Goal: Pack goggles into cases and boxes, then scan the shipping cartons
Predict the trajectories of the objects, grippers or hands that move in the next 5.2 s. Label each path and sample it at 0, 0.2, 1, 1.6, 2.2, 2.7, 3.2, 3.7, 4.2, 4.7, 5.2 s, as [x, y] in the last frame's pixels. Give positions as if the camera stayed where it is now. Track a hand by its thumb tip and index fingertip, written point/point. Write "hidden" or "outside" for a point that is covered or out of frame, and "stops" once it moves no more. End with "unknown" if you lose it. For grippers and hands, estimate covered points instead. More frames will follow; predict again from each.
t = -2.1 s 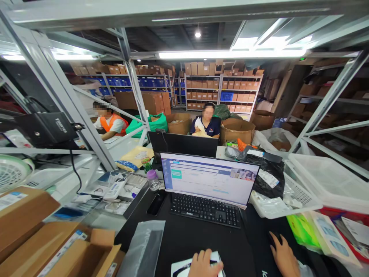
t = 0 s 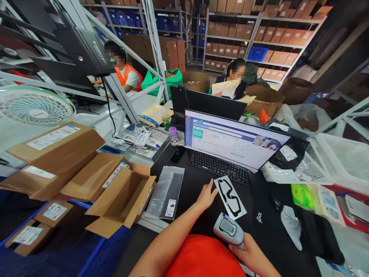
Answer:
translucent plastic bag with label: [166, 192] [166, 192] [176, 192] [174, 193] [171, 197] [169, 199] stops
gray handheld barcode scanner: [228, 229] [224, 224] [210, 221] [214, 218] [260, 231] [294, 240] hidden hidden hidden hidden hidden
right hand: [227, 244]/[221, 230] [225, 240]/[217, 226] [216, 236]/[209, 228] [219, 236]/[214, 228] unknown

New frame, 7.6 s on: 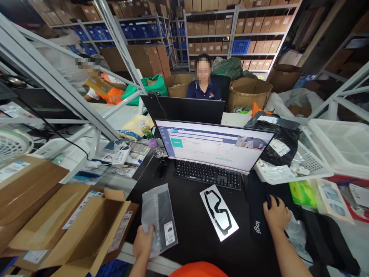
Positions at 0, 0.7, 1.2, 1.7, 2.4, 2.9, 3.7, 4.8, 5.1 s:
silver goggles box with black outline print: [219, 212] [219, 212] [219, 212] [219, 212] [219, 212] [219, 212] [219, 212] [216, 220] [182, 206]
left hand: [151, 224]/[148, 227] [151, 224]/[149, 227] [151, 223]/[149, 227] [151, 223]/[149, 227] [151, 223]/[148, 227] [151, 223]/[148, 227] [151, 224]/[148, 227] [205, 222]/[207, 200] [189, 221]/[182, 209]

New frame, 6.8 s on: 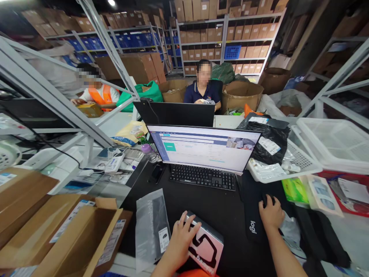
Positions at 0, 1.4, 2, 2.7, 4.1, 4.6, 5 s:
left hand: [182, 248]/[200, 224] [187, 245]/[203, 218] [187, 244]/[204, 218] [190, 242]/[203, 218] [185, 243]/[203, 217] [184, 240]/[202, 216] [186, 239]/[202, 216]

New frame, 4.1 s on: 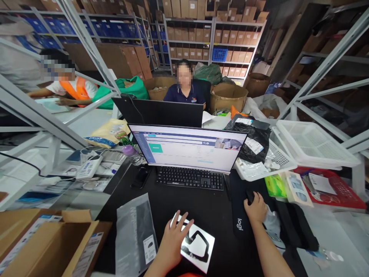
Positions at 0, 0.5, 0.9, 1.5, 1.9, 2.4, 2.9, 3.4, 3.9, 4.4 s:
open cardboard shipping carton: [66, 249] [66, 249] [66, 249] [66, 249] [66, 249] [66, 249] [66, 249] [66, 249] [66, 249] outside
black computer mouse: [251, 197] [253, 194] [252, 195] [252, 195] [252, 195] [249, 198] [248, 198] [248, 199] [248, 198] [248, 209]
left hand: [173, 251]/[192, 221] [171, 247]/[191, 220] [174, 246]/[191, 219] [175, 246]/[191, 220] [178, 249]/[192, 220] [177, 253]/[192, 222] [181, 254]/[192, 222] [181, 254]/[193, 222] [149, 244]/[149, 220] [69, 267]/[75, 266]
right hand: [249, 199]/[254, 192] [250, 196]/[253, 190] [250, 196]/[251, 190] [250, 196]/[251, 190] [249, 196]/[252, 191] [247, 198]/[251, 192] [247, 198]/[249, 193] [247, 198]/[249, 193] [246, 198]/[252, 191] [194, 256]/[187, 223]

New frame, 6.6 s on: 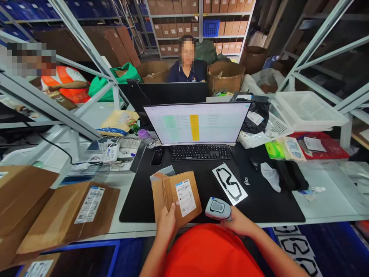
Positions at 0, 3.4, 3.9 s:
gray handheld barcode scanner: [218, 209] [212, 198] [212, 198]
open cardboard shipping carton: [176, 199] [124, 205] [124, 205]
right hand: [222, 226]/[210, 214] [251, 161]/[252, 156] [251, 161]/[251, 156]

